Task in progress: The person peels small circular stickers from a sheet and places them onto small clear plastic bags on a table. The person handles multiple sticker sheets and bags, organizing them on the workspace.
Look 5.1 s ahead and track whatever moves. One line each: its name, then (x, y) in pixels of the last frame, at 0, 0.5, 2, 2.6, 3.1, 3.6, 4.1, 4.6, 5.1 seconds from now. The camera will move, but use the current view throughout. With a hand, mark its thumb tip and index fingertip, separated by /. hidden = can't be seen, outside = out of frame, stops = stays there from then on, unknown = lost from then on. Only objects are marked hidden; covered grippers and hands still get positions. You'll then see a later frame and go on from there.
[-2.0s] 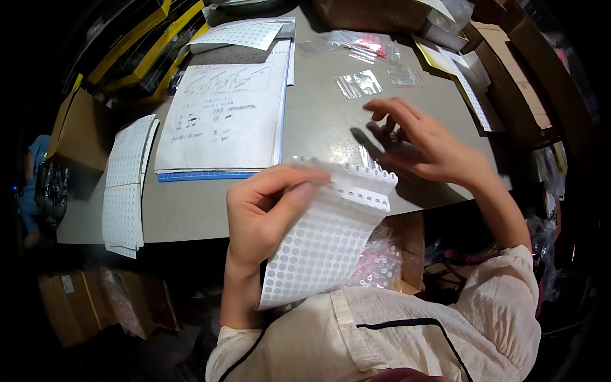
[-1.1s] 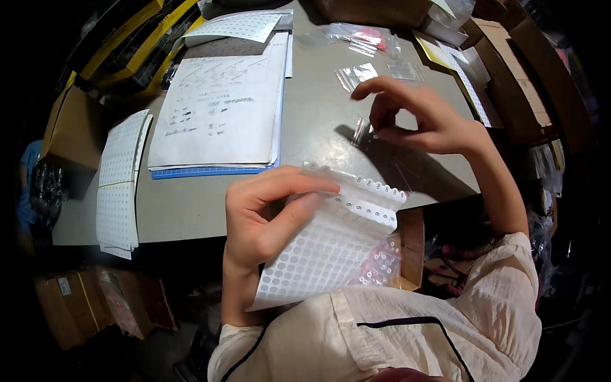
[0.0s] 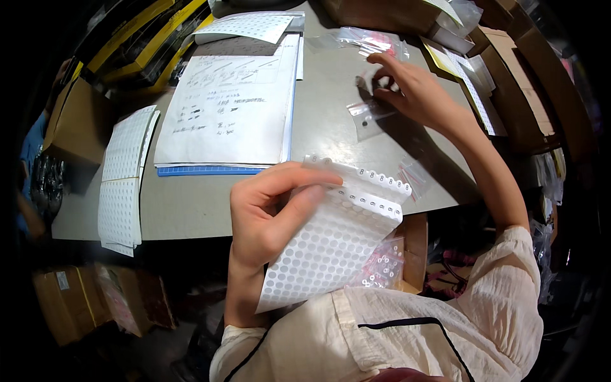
small clear zip bag: (370, 119) (375, 95) (383, 96) stops
small clear zip bag: (374, 81) (362, 60) stops
small clear zip bag: (412, 175) (412, 175) (412, 175) (417, 181) (438, 144) (436, 153) (434, 161) (427, 176) (427, 177)
small clear zip bag: (416, 164) (416, 164) (416, 164) (422, 161) (440, 132) stops
left hand: (317, 199)/(333, 183) (325, 200)/(340, 187) (314, 176)/(323, 165) (316, 177)/(326, 167) (310, 174)/(318, 163) (311, 172)/(319, 161) (312, 175)/(320, 165) (314, 178)/(323, 165) (315, 180)/(324, 170)
right hand: (379, 90)/(369, 61) (388, 98)/(386, 93) (427, 79)/(429, 75) (439, 188)/(432, 178) (447, 154)/(438, 117) (432, 125)/(427, 109) (450, 153)/(452, 148) (434, 157)/(448, 153) (380, 162)/(375, 152)

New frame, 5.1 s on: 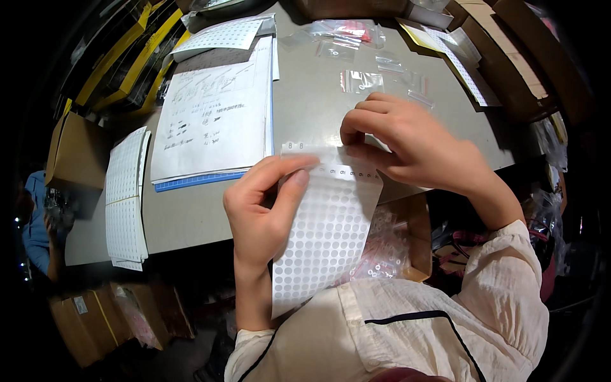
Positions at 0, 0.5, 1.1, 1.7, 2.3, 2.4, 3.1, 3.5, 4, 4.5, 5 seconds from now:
small clear zip bag: (390, 64) (390, 64) (392, 62) hidden hidden hidden hidden hidden hidden hidden (391, 44)
left hand: (300, 176)/(308, 164) (296, 172)/(303, 158) (295, 172)/(302, 159) (299, 175)/(305, 161) (298, 179)/(304, 168) (299, 179)/(306, 166) (298, 176)/(309, 161) (298, 177)/(310, 159) (297, 177)/(308, 162) (297, 165)/(305, 152) (290, 159)/(295, 147)
right hand: (364, 149)/(358, 139) (412, 68)/(412, 72) (406, 63)/(412, 59) (400, 54)/(399, 45) (308, 147)/(305, 132) (305, 146)/(303, 131) (312, 28)/(322, 27) (320, 28)/(328, 21) (297, 36)/(296, 28) (316, 25)/(320, 24) (343, 152)/(327, 133)

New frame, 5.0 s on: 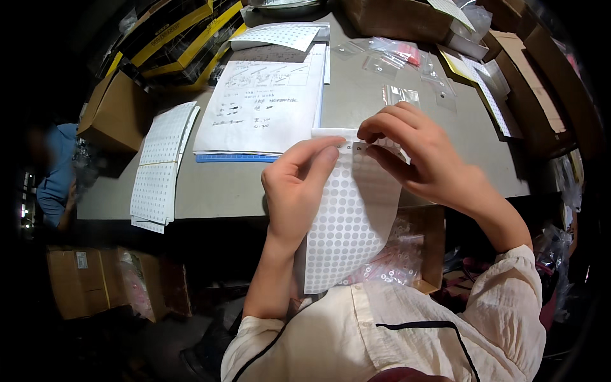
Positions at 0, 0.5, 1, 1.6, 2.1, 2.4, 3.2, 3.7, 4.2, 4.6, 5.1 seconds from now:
white sheets of round number stickers: (350, 210) (354, 213) (354, 214) (355, 214) (363, 219) (363, 217) (360, 215) (364, 213) (358, 218) (353, 219) (358, 215)
small clear zip bag: (440, 168) (440, 168) (440, 168) (440, 168) (440, 168) (441, 167) (436, 155) (435, 170) hidden hidden hidden
left hand: (332, 154)/(337, 145) (340, 158)/(342, 153) (341, 163)/(345, 161) (342, 168)/(342, 163) (347, 174)/(348, 163) (347, 176)/(346, 166) (342, 169)/(342, 159) (340, 173)/(341, 158) (340, 172)/(344, 157) (345, 177)/(351, 163) (345, 178)/(349, 167)
right hand: (379, 156)/(369, 136) (374, 160)/(367, 137) (358, 162)/(356, 146) (360, 158)/(361, 147) (443, 158)/(447, 153) (445, 171)/(450, 167) (451, 155)/(453, 147) (454, 187)/(443, 170) (412, 178)/(408, 161) (373, 168)/(372, 159) (402, 109)/(400, 96)

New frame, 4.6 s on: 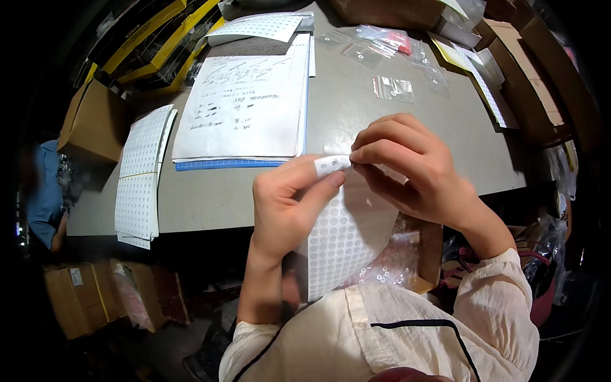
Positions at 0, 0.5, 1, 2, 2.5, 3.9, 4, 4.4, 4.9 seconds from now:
white sheets of round number stickers: (347, 224) (353, 219) (354, 214) (352, 206) (351, 203) (347, 211) (348, 208) (346, 204) (350, 213)
small clear zip bag: (393, 89) (393, 89) (392, 89) (368, 103) stops
small clear zip bag: (362, 55) (362, 55) (362, 55) (362, 55) (386, 78) (381, 121) stops
small clear zip bag: (332, 39) (332, 39) (332, 39) (332, 39) (332, 39) (332, 39) (332, 39) (342, 47) (356, 85)
left hand: (337, 179)/(343, 163) (337, 179)/(341, 167) (333, 177)/(335, 165) (329, 171)/(333, 159) (334, 172)/(335, 161) (331, 173)/(334, 163) (332, 171)/(332, 170) (335, 172)/(325, 184) (338, 175)/(334, 178)
right hand: (368, 168)/(367, 159) (397, 101)/(395, 87) (410, 95)/(406, 89) (374, 55)/(374, 47) (383, 76)/(378, 69) (345, 124)/(339, 114) (347, 75)/(344, 67) (341, 38)/(339, 34) (396, 98)/(379, 94)

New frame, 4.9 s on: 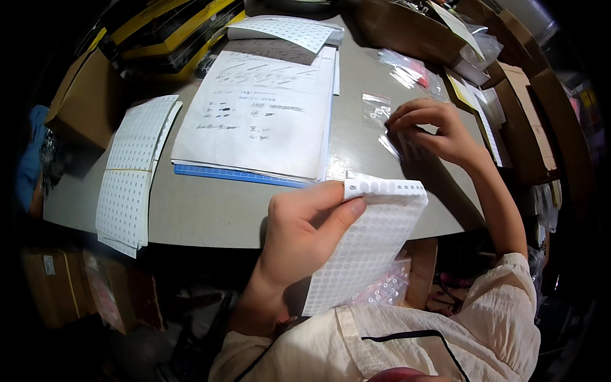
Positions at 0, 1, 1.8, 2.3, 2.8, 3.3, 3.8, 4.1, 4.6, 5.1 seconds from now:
small clear zip bag: (448, 112) (448, 112) (448, 112) (448, 112) (448, 112) (448, 112) (448, 113) (444, 114) (432, 142) hidden
small clear zip bag: (376, 111) (381, 149) stops
small clear zip bag: (405, 78) (405, 78) (368, 82) (365, 87) (375, 123) stops
left hand: (358, 205)/(353, 206) (350, 204)/(350, 203) (359, 204)/(349, 209) (360, 206)/(350, 209) (349, 202)/(359, 190) (345, 200)/(358, 182) (340, 199)/(344, 179) (340, 198)/(342, 181) (337, 203)/(341, 178) (339, 200)/(344, 176)
right hand: (413, 131)/(397, 124) (368, 176)/(365, 161) (375, 78)/(372, 74) (385, 103)/(380, 96) (405, 190)/(400, 174) (404, 192)/(404, 178) (455, 109)/(459, 108) (450, 117)/(453, 113) (456, 182)/(446, 168) (411, 198)/(417, 180)

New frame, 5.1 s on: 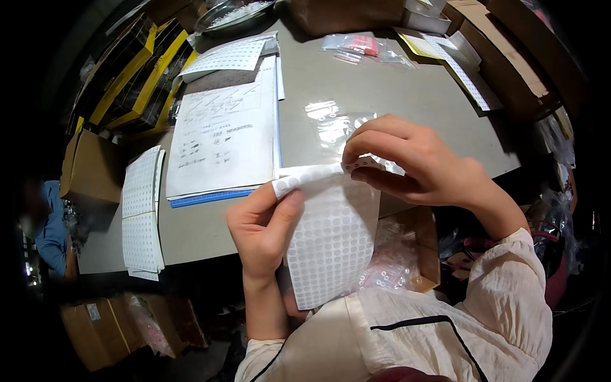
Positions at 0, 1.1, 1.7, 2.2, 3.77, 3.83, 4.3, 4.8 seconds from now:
small clear zip bag: (396, 58) (396, 58) (396, 58) (394, 60) (410, 97) stops
left hand: (296, 196)/(295, 173) (302, 200)/(302, 180) (291, 217)/(298, 203) (293, 217)/(301, 204) (290, 210)/(296, 190) (290, 210)/(296, 189) (291, 211)/(298, 190) (288, 205)/(293, 187)
right hand: (365, 175)/(358, 157) (365, 171)/(360, 160) (425, 72)/(415, 70) (407, 74)/(409, 76) (416, 152)/(408, 137) (411, 172)/(398, 148) (403, 182)/(384, 157) (383, 189)/(380, 166)

